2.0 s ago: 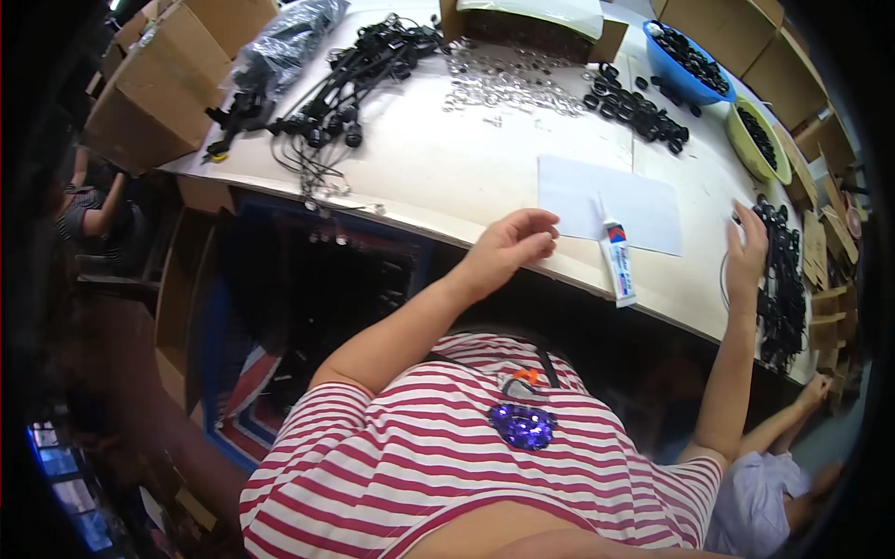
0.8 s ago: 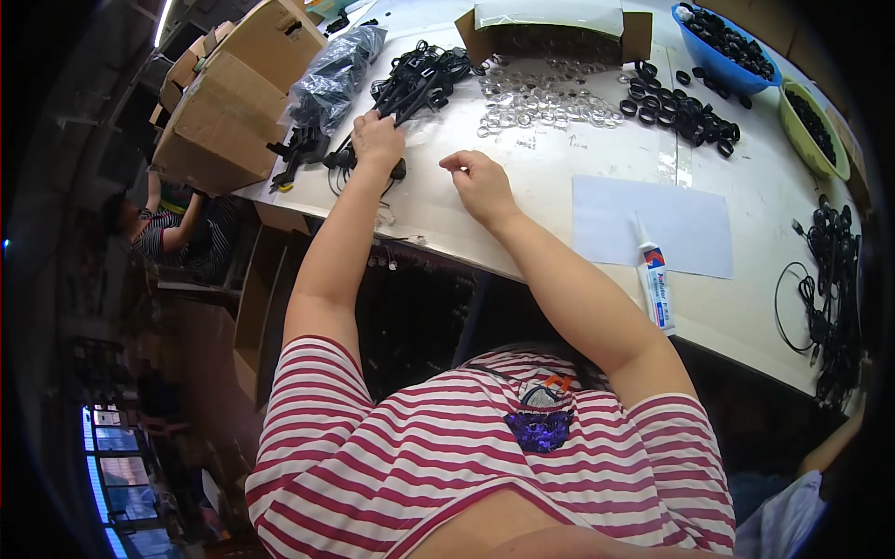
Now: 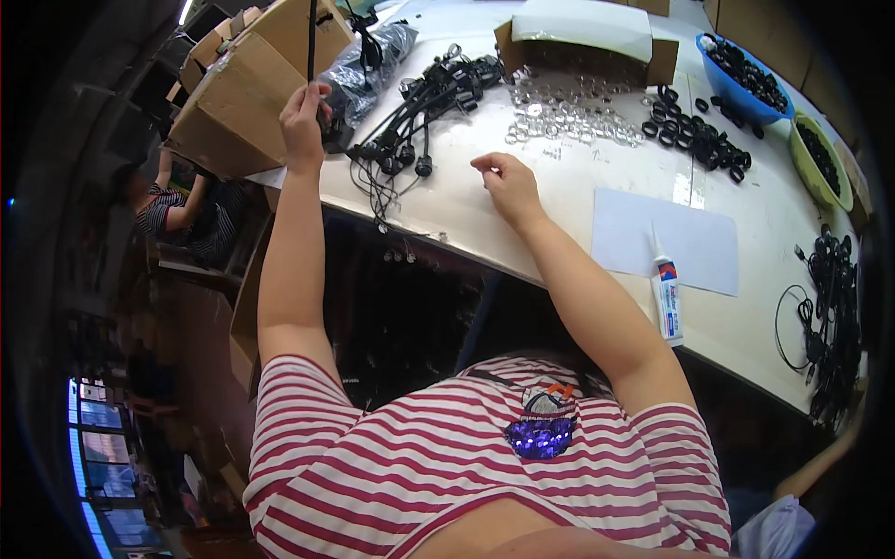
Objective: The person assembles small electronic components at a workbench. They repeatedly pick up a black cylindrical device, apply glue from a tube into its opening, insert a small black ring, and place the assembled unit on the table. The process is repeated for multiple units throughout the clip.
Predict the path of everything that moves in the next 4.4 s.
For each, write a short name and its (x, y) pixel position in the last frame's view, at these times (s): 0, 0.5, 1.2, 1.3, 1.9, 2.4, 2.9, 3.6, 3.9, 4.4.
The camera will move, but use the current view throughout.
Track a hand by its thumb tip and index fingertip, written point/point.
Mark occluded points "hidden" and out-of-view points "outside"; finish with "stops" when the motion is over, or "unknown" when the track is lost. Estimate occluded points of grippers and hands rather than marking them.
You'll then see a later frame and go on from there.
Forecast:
black gooseneck lamp with cable: (312, 70) (388, 201) (503, 272) (507, 290) (533, 309) (497, 258) (449, 240) (555, 358) (544, 355) (538, 325)
left hand: (314, 86)/(328, 91) (329, 209)/(332, 197) (406, 233)/(472, 214) (425, 234)/(475, 219) (455, 256)/(507, 249) (470, 272)/(494, 238) (420, 273)/(441, 236) (570, 371)/(577, 349) (559, 367)/(569, 336) (499, 317)/(497, 301)
right hand: (490, 173)/(477, 167) (561, 139)/(501, 143) (566, 343)/(554, 356) (567, 349)/(556, 362) (557, 363)/(556, 371) (562, 360)/(568, 354) (574, 361)/(577, 347) (553, 328)/(550, 318) (536, 334)/(539, 327) (548, 339)/(554, 336)

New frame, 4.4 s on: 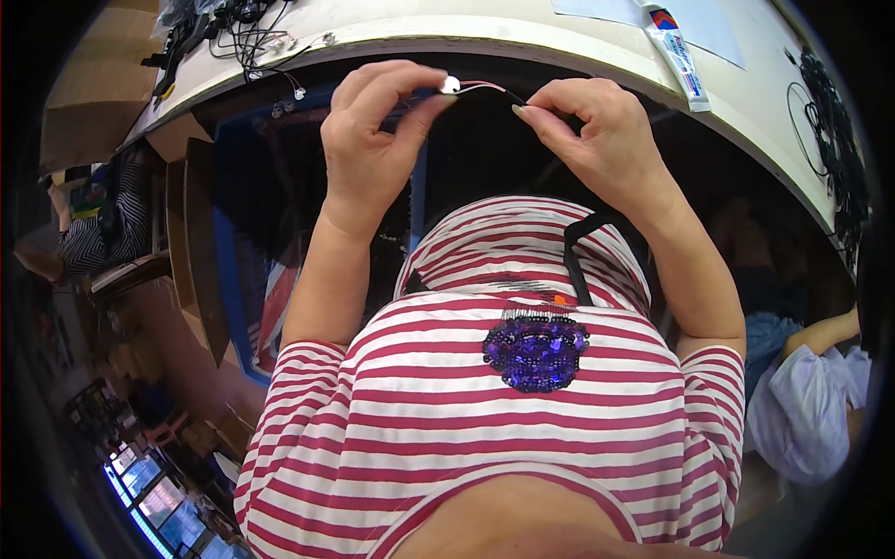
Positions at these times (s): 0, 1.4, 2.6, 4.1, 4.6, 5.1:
black gooseneck lamp with cable: (509, 95) (504, 88) (503, 96) (529, 75) (516, 86) (520, 107)
white glue tube: (675, 55) (675, 55) (675, 55) (668, 60) (582, 107) (581, 140)
left hand: (444, 100)/(433, 73) (477, 88)/(490, 89) (483, 90)/(491, 99) (589, 98)/(574, 78) (572, 97)/(570, 80) (581, 134)/(568, 116)
right hand: (531, 112)/(536, 111) (522, 94)/(518, 79) (530, 112)/(522, 95) (668, 33)/(671, 32) (585, 91)/(587, 93) (570, 117)/(582, 127)

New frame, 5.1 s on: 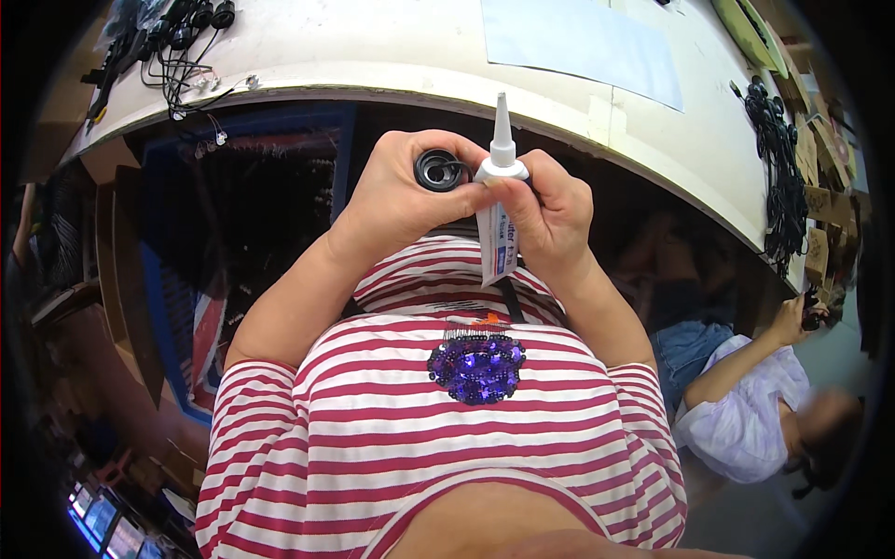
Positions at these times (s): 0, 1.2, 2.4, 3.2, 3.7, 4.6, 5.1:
black gooseneck lamp with cable: (439, 170) (440, 161) (480, 149) (481, 102) (471, 74) (476, 91) (482, 94)
white glue tube: (499, 203) (498, 199) (617, 114) (605, 61) (564, 101) (552, 131) (554, 136)
left hand: (500, 200)/(488, 177) (502, 191)/(488, 168) (538, 178)/(541, 149) (545, 125)/(536, 122) (541, 92)/(537, 73) (535, 118)/(536, 108) (539, 122)/(539, 115)
right hand: (490, 182)/(502, 188) (495, 168)/(498, 177) (652, 100)/(635, 88) (593, 59)/(570, 61) (571, 74)/(540, 90) (553, 97)/(551, 125) (556, 101)/(549, 128)

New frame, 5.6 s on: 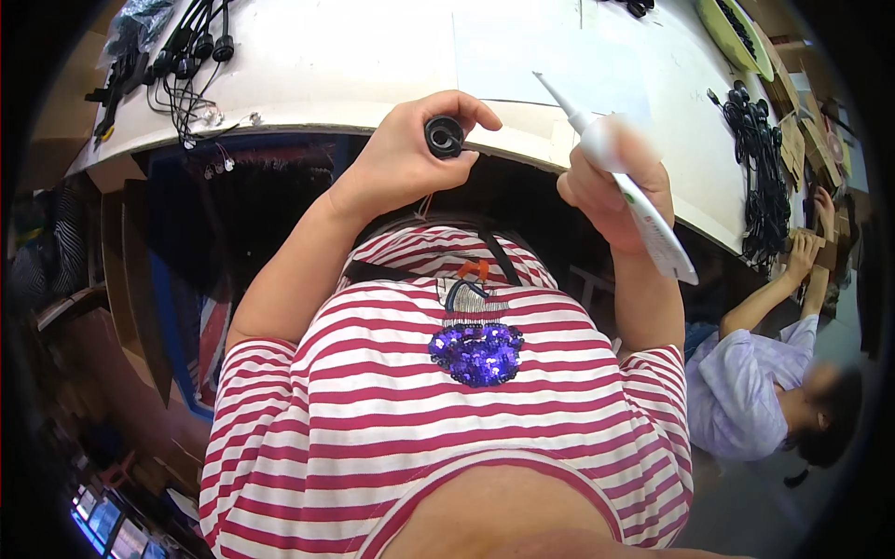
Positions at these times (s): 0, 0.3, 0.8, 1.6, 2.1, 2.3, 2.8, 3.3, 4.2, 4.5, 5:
black gooseneck lamp with cable: (445, 136) (445, 136) (442, 139) (450, 144) (448, 120) (465, 126) (441, 94) (446, 86) (441, 92) (411, 80) (330, 89)
white glue tube: (629, 189) (597, 190) (571, 198) (558, 203) (603, 189) (587, 139) (586, 117) stops
left hand: (474, 161)/(486, 134) (462, 156)/(470, 138) (449, 162)/(463, 147) (456, 163)/(478, 142) (478, 162)/(481, 126) (472, 176)/(493, 122) (412, 81)/(487, 51) (489, 113)/(495, 74) (477, 119)/(477, 62) (411, 103)/(436, 51) (325, 112)/(357, 49)
right hand: (613, 123)/(592, 157) (571, 136)/(583, 192) (533, 134)/(551, 190) (508, 139)/(503, 173) (568, 126)/(556, 163) (589, 91)/(580, 113) (491, 201)/(496, 191) (450, 192)/(454, 174) (463, 212)/(455, 199) (510, 9)/(512, 2) outside

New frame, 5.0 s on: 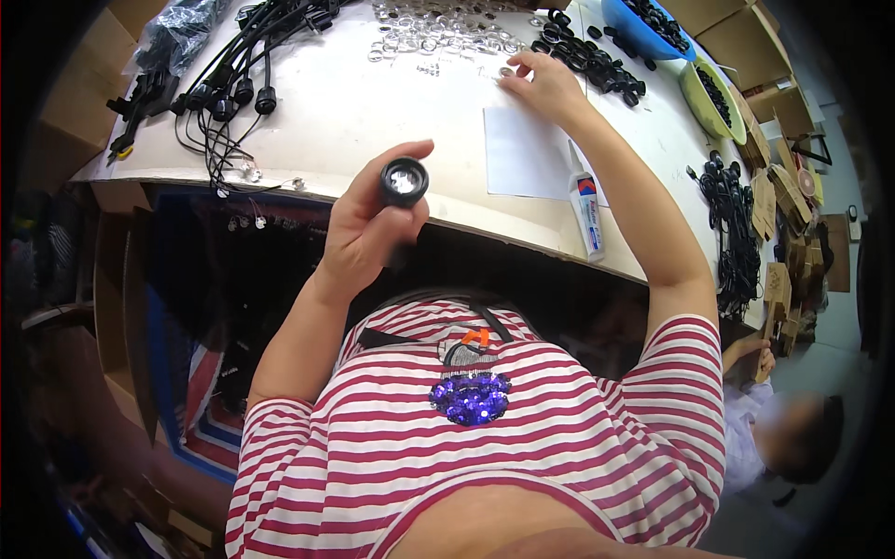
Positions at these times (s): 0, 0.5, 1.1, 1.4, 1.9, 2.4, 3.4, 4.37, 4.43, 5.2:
black gooseneck lamp with cable: (404, 182) (454, 167) (488, 188) (471, 192) (473, 202) (497, 211) (527, 236) (532, 235) (529, 239) (513, 107)
small clear lens: (505, 71) (492, 103) (499, 186) (482, 188) (485, 198) (508, 209) hidden hidden hidden hidden
black plastic ring: hidden hidden hidden (630, 96) (614, 140) (621, 145) (549, 232) (553, 235) (553, 237) (516, 88)
left hand: (409, 208)/(422, 144) (461, 192)/(471, 180) (491, 220)/(504, 198) (478, 223)/(497, 202) (491, 230)/(496, 209) (504, 239)/(518, 222) (530, 264)/(525, 250) (529, 272)/(522, 252) (533, 270)/(530, 247) (534, 138)/(567, 134)
right hand: (506, 79)/(511, 68) (498, 118)/(493, 104) (535, 188)/(519, 153) (624, 101)/(637, 96) (624, 125)/(621, 140) (617, 157)/(622, 143) (543, 258)/(544, 217) (551, 258)/(560, 231) (545, 260)/(564, 237) (529, 289)/(526, 255)

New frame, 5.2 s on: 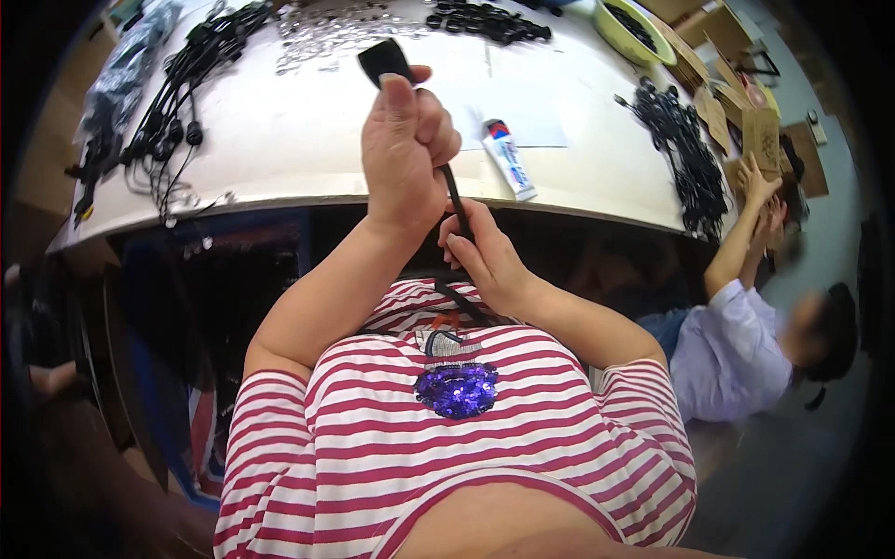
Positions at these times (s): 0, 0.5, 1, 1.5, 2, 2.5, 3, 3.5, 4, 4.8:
black gooseneck lamp with cable: (392, 73) (592, 106) (684, 148) (667, 131) (656, 130) stops
pile of black plastic rings: (487, 22) (487, 22) (487, 22) (487, 22) (487, 22) (494, 29) (502, 32) (505, 34) (504, 39) (506, 29)
left hand: (387, 81)/(434, 74) (356, 103)/(367, 85) (374, 108)/(386, 88) (397, 116)/(408, 98) (399, 43)/(401, 34) (518, 8)/outside (529, 24)/(521, 17) (555, 32)/(546, 17) (536, 13)/(519, 8) outside/(462, 2)

